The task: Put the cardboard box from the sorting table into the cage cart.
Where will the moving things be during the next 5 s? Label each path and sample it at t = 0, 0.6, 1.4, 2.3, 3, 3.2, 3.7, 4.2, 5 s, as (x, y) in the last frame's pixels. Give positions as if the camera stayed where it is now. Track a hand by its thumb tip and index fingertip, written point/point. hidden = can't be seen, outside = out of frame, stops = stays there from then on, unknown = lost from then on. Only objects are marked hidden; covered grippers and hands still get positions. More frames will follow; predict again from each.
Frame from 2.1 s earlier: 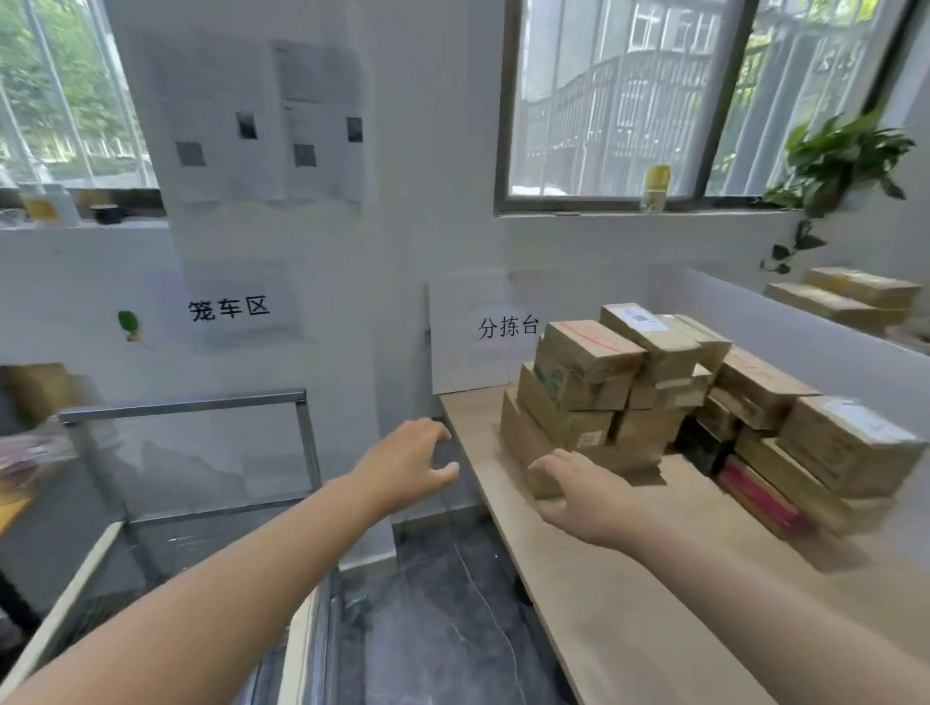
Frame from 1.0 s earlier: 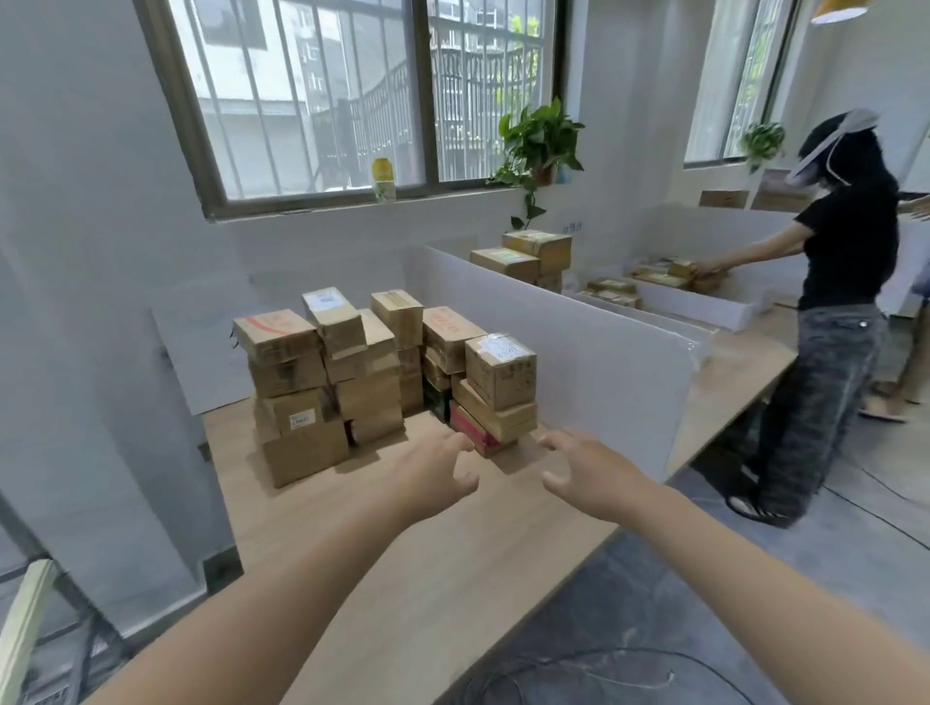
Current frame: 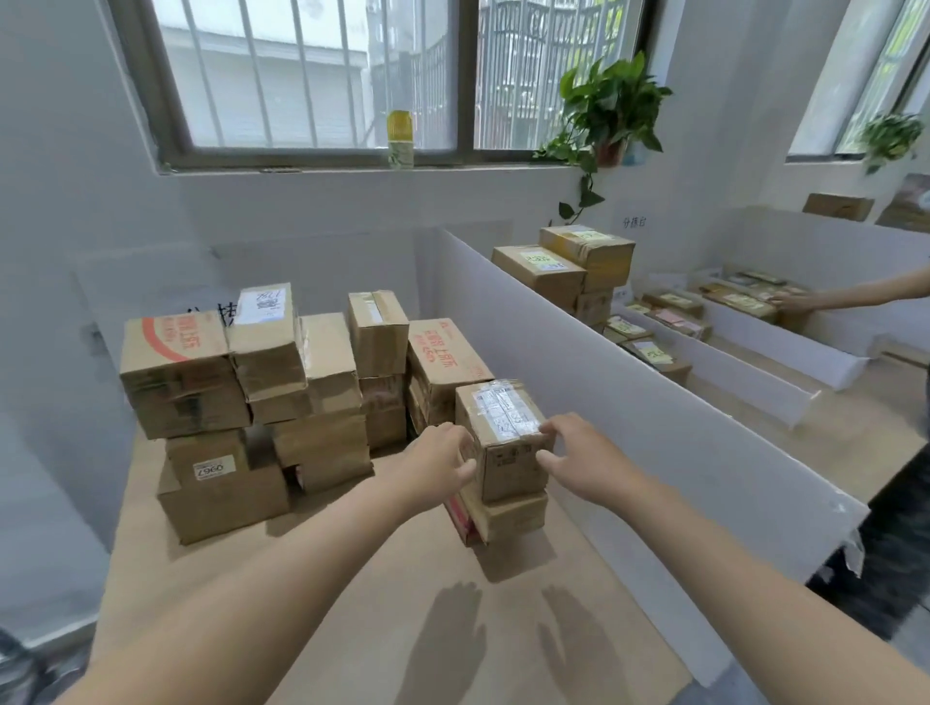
cardboard box marked 8589: (503, 438) (501, 428) (513, 321) (424, 345) outside outside hidden hidden outside
left hand: (472, 457)/(469, 452) (495, 418)/(475, 424) (489, 308)/(479, 315) (376, 342)/(356, 350) outside outside unknown
right hand: (538, 447)/(539, 425) (525, 417)/(525, 415) (544, 317)/(542, 296) (447, 336)/(450, 327) outside outside unknown

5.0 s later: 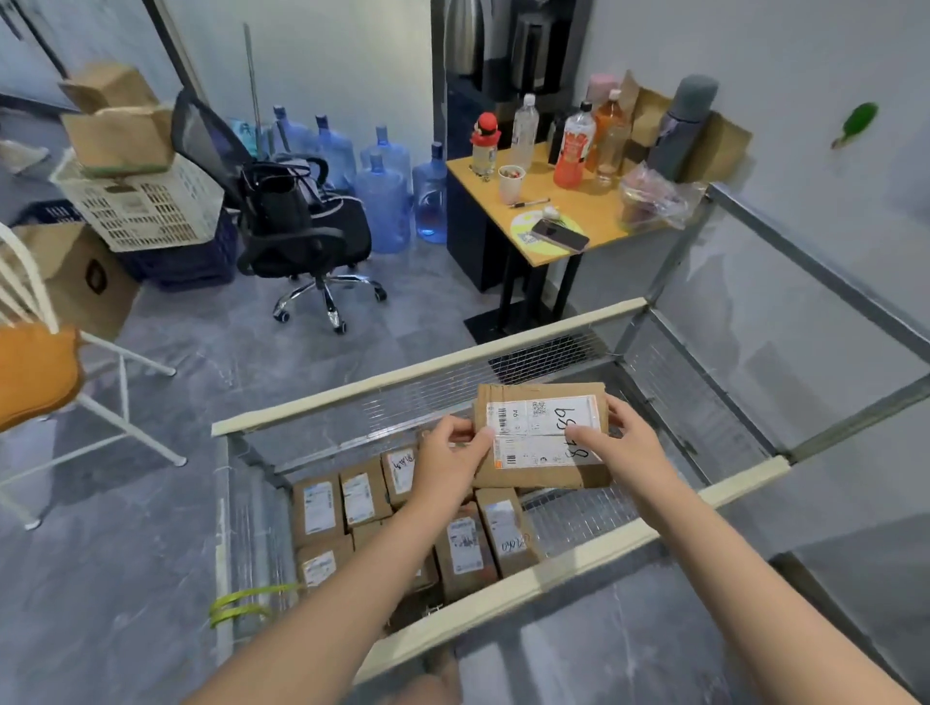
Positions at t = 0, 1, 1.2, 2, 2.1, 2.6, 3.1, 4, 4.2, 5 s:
cardboard box marked 8589: (542, 435) (585, 438) (590, 463) (552, 512) (552, 512) (549, 516) (549, 516) hidden hidden hidden
left hand: (488, 425)/(483, 427) (558, 412)/(547, 409) (565, 435)/(559, 429) (538, 493)/(530, 467) (535, 493)/(529, 469) (528, 482)/(528, 474) (515, 437)/(510, 434) (552, 157)/(540, 129) (601, 176)/(582, 145) (773, 268)/(778, 220)
right hand: (569, 430)/(583, 394) (603, 421)/(614, 414) (597, 440)/(604, 437) (560, 505)/(561, 496) (559, 501)/(558, 492) (558, 480)/(556, 475) (533, 442)/(529, 432) (610, 171)/(608, 105) (655, 191)/(653, 130) (846, 307)/(882, 239)

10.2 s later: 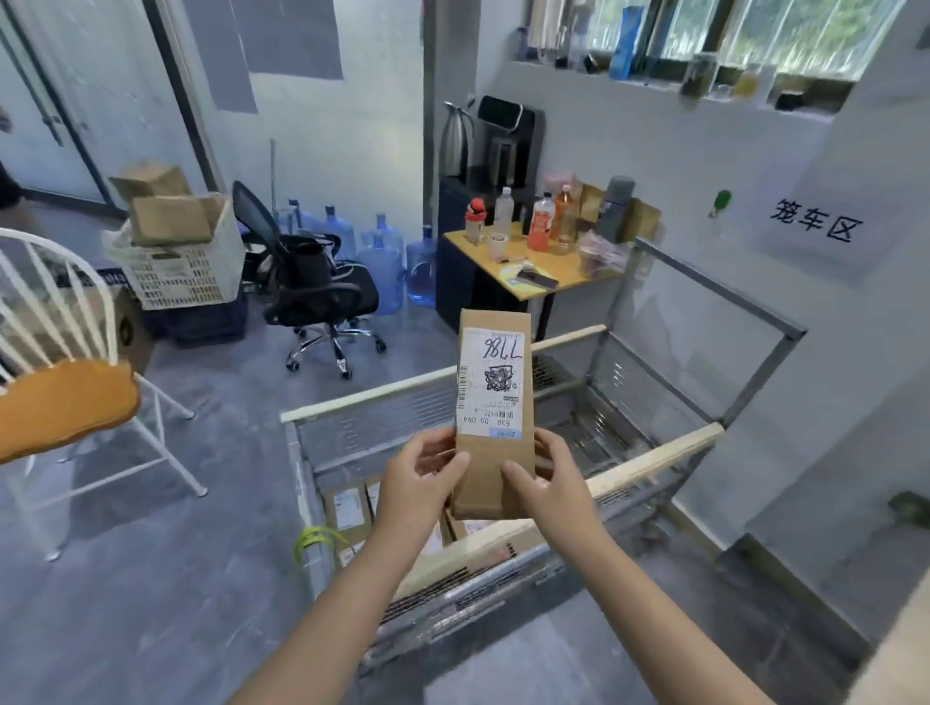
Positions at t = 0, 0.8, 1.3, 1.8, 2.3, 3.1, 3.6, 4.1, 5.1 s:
narrow cardboard box marked 7786: (494, 413) (433, 325) (536, 305) (565, 314) (567, 361) (557, 427) (536, 440) (538, 439) (559, 398)
left hand: (465, 455)/(460, 434) (418, 361)/(412, 350) (527, 329)/(521, 323) (556, 330)/(551, 328) (558, 366)/(550, 361) (556, 435)/(551, 431) (531, 446)/(532, 444) (536, 450)/(535, 451) (541, 314)/(537, 304)
right hand: (509, 463)/(524, 430) (447, 356)/(457, 331) (550, 327)/(554, 308) (576, 328)/(582, 316) (572, 364)/(582, 365) (569, 432)/(567, 428) (553, 449)/(548, 442) (551, 445)/(549, 439) (597, 314)/(599, 308)

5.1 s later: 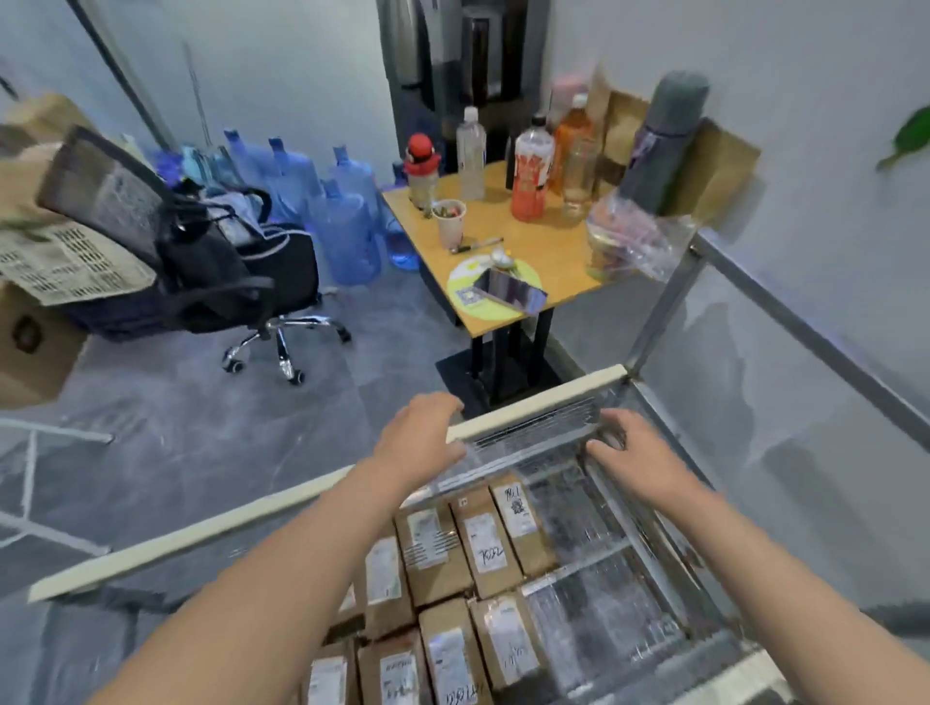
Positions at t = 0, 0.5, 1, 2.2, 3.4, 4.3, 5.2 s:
left hand: (462, 438)/(462, 401) (630, 301)/(608, 230) outside unknown
right hand: (586, 441)/(598, 409) (783, 308)/(786, 222) outside unknown

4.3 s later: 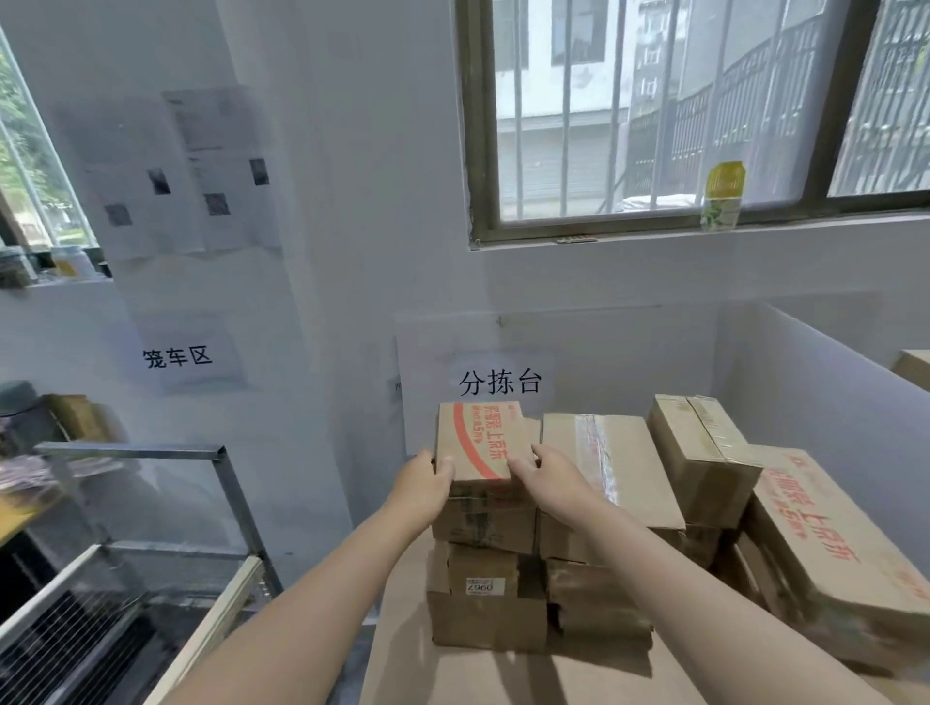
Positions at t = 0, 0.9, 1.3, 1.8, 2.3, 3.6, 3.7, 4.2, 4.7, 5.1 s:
cardboard box with red arc and lettering: (484, 449) (502, 617) outside outside outside outside outside outside outside outside
left hand: (448, 453)/(447, 476) outside/(404, 704) outside outside outside outside outside outside unknown
right hand: (511, 456)/(515, 448) (613, 704)/(594, 673) outside outside outside outside outside outside outside outside

